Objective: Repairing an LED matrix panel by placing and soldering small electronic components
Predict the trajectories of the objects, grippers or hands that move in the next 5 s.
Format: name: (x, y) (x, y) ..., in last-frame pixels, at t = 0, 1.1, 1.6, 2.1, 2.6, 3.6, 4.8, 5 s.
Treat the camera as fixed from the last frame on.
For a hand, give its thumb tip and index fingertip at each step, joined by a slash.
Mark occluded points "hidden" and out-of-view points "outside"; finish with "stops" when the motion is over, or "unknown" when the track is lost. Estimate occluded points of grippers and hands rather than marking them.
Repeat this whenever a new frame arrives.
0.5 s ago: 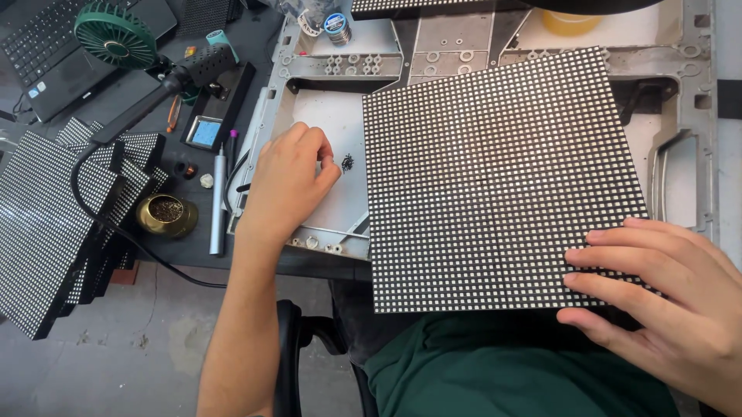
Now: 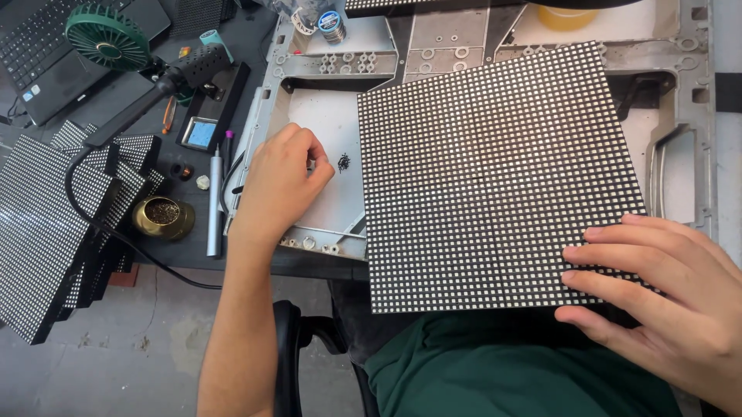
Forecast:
left hand: (319, 158)/(313, 164) (417, 260)/(419, 257) (455, 299)/(447, 319) (451, 300)/(445, 327) (372, 235)/(374, 233) (329, 190)/(329, 187) (394, 312)/(407, 321) (393, 312)/(406, 325)

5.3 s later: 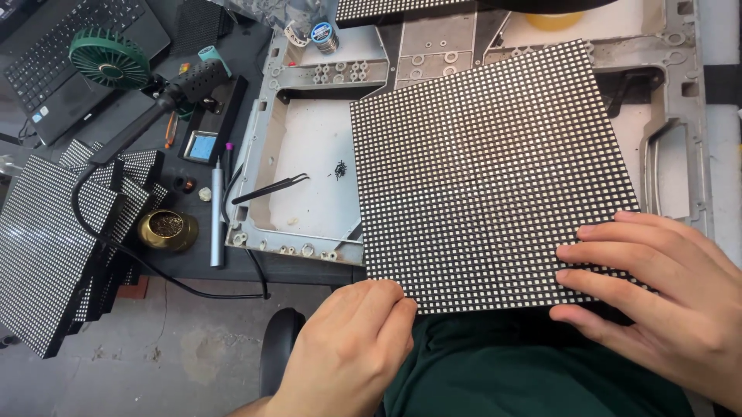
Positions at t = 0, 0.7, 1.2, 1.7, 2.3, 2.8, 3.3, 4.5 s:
tiny black screw: hidden hidden hidden hidden hidden (313, 259) (362, 309) hidden
left hand: (394, 306)/(397, 330) (388, 304)/(394, 337) (394, 319)/(409, 303) (308, 212)/(312, 206) (319, 168)/(315, 177) (327, 255)/(318, 263) (354, 310)/(356, 310) (362, 312)/(362, 307)

